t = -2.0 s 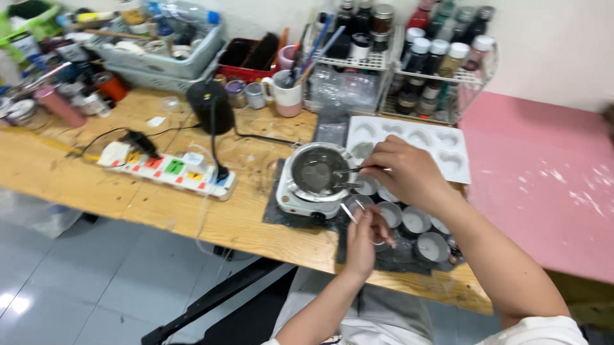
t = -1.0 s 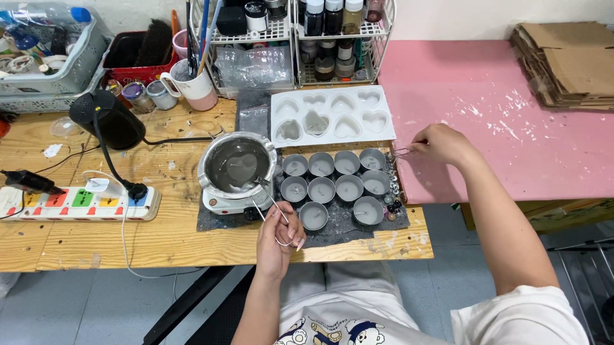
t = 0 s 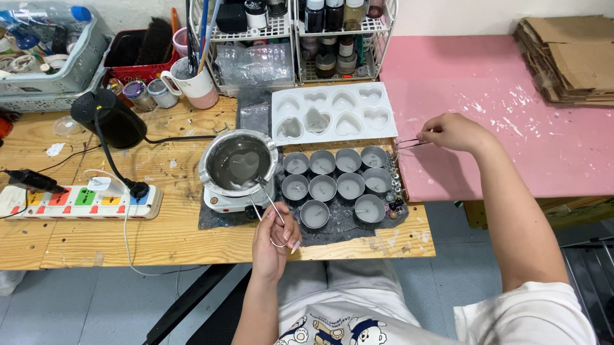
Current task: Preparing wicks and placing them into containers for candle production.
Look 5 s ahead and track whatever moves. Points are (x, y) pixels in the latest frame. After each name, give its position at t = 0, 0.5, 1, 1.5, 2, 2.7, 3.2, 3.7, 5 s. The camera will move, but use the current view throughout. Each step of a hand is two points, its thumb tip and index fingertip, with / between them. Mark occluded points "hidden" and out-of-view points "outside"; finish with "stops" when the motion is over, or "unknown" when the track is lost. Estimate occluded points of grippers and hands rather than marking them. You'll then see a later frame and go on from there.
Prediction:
metal tweezers: (414, 143) (411, 141) (416, 141) (438, 173) (435, 188) (432, 192) (431, 193) (431, 167) (421, 170)
left hand: (271, 210)/(285, 214) (254, 217)/(273, 220) (245, 224)/(268, 226) (266, 244)/(275, 215) (323, 277)/(320, 234) (381, 226)/(381, 215) (383, 212)/(382, 202) (353, 215)/(350, 199) (324, 225)/(319, 215)
right hand: (423, 138)/(422, 138) (417, 140)/(414, 136) (424, 144)/(422, 138) (441, 177)/(442, 170) (436, 192)/(436, 184) (434, 194)/(434, 186) (436, 189)/(431, 191) (431, 172)/(439, 168) (335, 152)/(339, 127)

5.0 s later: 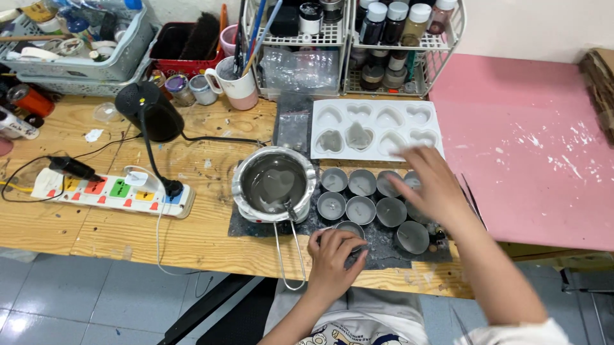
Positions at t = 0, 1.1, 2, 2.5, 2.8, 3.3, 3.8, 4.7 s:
large grey wax piece: (359, 135) (382, 164) (396, 194) (404, 195) (408, 194) (413, 188) (406, 191) (382, 207)
left hand: (365, 255)/(362, 244) (380, 235)/(373, 212) (395, 190)/(390, 179) (391, 191)/(393, 184) (390, 196)/(392, 188) (366, 236)/(366, 223) (266, 204)/(256, 180) (386, 222)/(381, 201)
right hand: (389, 181)/(396, 154) (396, 150)/(395, 148) (400, 196)/(404, 180) (415, 192)/(423, 183) (421, 189)/(429, 181) (434, 185)/(437, 180) (425, 188)/(428, 183) (400, 198)/(398, 188)

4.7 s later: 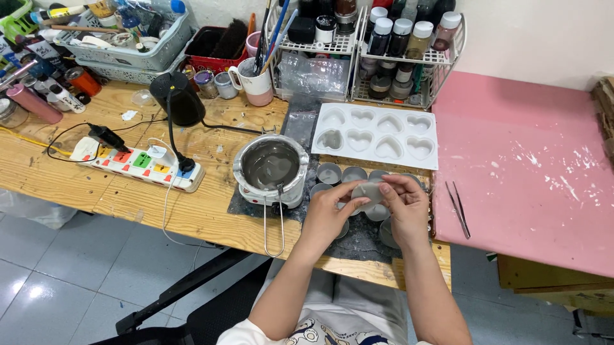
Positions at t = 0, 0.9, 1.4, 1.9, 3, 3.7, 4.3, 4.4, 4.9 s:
large grey wax piece: (369, 195) (364, 193) (368, 195) (365, 197) (374, 210) (386, 229) (384, 230) (386, 230) (392, 219)
left hand: (366, 203)/(365, 185) (357, 201)/(353, 182) (359, 202)/(356, 182) (369, 205)/(365, 181) (386, 230)/(368, 201) (388, 245)/(368, 245) (391, 246)/(366, 259) (393, 248)/(375, 251) (384, 230)/(385, 213)
right hand: (385, 187)/(385, 178) (358, 199)/(362, 188) (359, 203)/(363, 196) (379, 189)/(373, 192) (387, 194)/(375, 204) (392, 225)/(384, 226) (399, 228)/(393, 235) (403, 234)/(391, 233) (392, 230)/(392, 210)

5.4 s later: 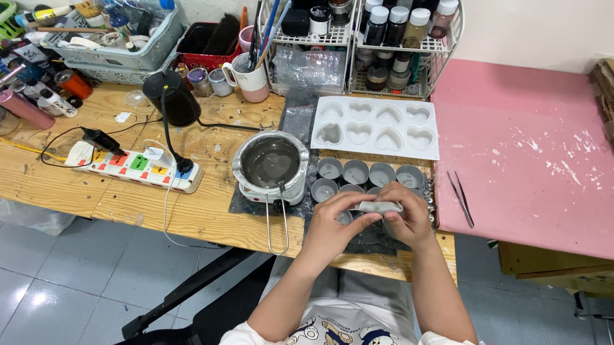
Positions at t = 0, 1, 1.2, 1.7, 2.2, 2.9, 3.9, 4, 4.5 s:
metal spoon: (281, 186) (281, 186) (281, 186) (281, 186) (281, 186) (281, 150) (275, 142) (280, 158) (281, 153)
large grey wax piece: (379, 206) (327, 159) (263, 140) (237, 146) (193, 149) stops
left hand: (378, 220)/(373, 199) (318, 253)/(322, 223) (286, 271)/(304, 224) (314, 229)/(321, 243) (327, 224)/(331, 240) (320, 233)/(327, 224) (292, 214)/(302, 227) stops
right hand: (386, 218)/(381, 200) (372, 175)/(372, 162) (318, 153)/(316, 140) (283, 150)/(275, 146) (286, 182)/(284, 173) (286, 150)/(282, 142) (295, 148)/(286, 140) (293, 158)/(285, 149) (292, 158)/(285, 148)

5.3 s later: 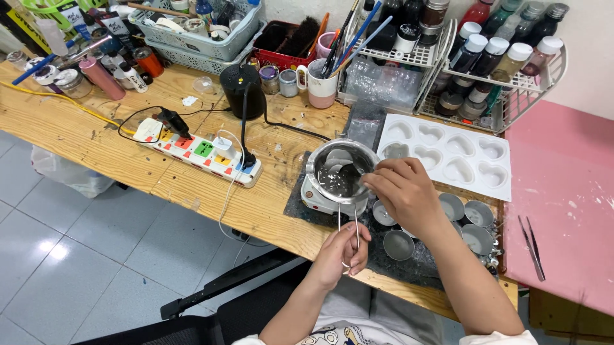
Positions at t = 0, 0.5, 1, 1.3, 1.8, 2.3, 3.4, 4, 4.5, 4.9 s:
metal spoon: (359, 172) (358, 174) (363, 175) (366, 180) (351, 183) (364, 191) (365, 179) (369, 180) (374, 184) (364, 176)
left hand: (352, 227)/(365, 240) (350, 224)/(369, 239) (322, 230)/(328, 225) (312, 230)/(300, 208) (310, 232)/(296, 210) (314, 234)/(299, 213) (316, 237)/(302, 215) stops
right hand: (369, 186)/(366, 176) (376, 189)/(369, 178) (379, 189)/(377, 181) (382, 194)/(380, 187) (372, 198)/(364, 189) (382, 198)/(376, 192) (381, 187)/(378, 180) (388, 182)/(384, 179) (395, 164)/(384, 171) (387, 173)/(381, 171)

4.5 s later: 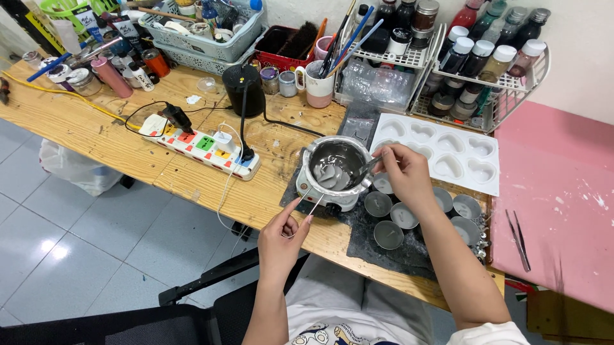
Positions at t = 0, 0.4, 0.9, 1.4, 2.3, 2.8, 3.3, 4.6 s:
metal spoon: (366, 170) (355, 159) (359, 162) (360, 149) (361, 162) (357, 159) (359, 162) (345, 170)
right hand: (384, 150)/(375, 157) (375, 155)/(370, 155) (376, 154)/(366, 155) (388, 149)/(382, 146) (377, 154)/(369, 154) (379, 157)/(376, 155) (374, 163)/(371, 159) (361, 173)/(356, 167)

